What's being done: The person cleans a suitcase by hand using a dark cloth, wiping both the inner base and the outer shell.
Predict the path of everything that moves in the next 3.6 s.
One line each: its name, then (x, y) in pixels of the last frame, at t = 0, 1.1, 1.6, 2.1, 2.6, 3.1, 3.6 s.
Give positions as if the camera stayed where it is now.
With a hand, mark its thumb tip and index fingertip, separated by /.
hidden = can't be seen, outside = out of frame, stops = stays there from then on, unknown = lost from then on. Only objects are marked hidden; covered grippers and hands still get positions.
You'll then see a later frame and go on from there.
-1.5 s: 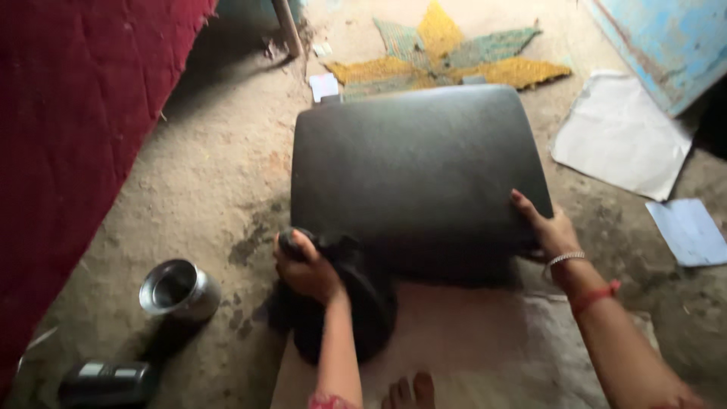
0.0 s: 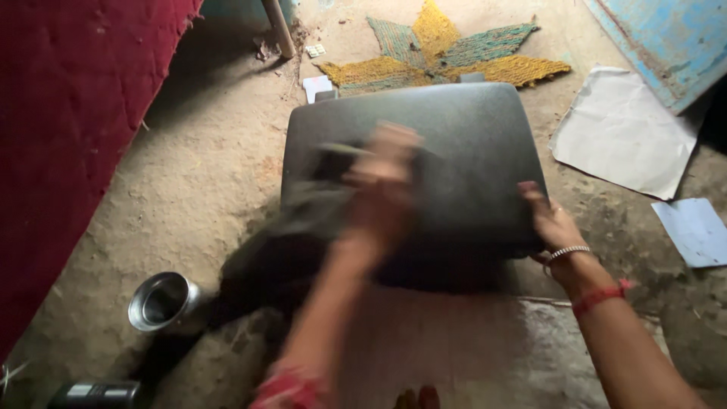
dark cloth: (309, 227) (431, 165) (426, 172) (312, 220) (377, 170) (308, 192) (312, 274)
left hand: (401, 183)/(405, 163) (555, 172)/(551, 165) (545, 145)/(546, 135) (364, 165)/(348, 141) (474, 92)/(470, 86) (324, 100)/(308, 99) (284, 193)/(270, 207)
right hand: (529, 191)/(527, 203) (552, 227)/(529, 232) (563, 216)/(560, 217) (507, 143)/(528, 121) (508, 146)/(539, 110) (505, 146)/(545, 112) (506, 144)/(551, 122)

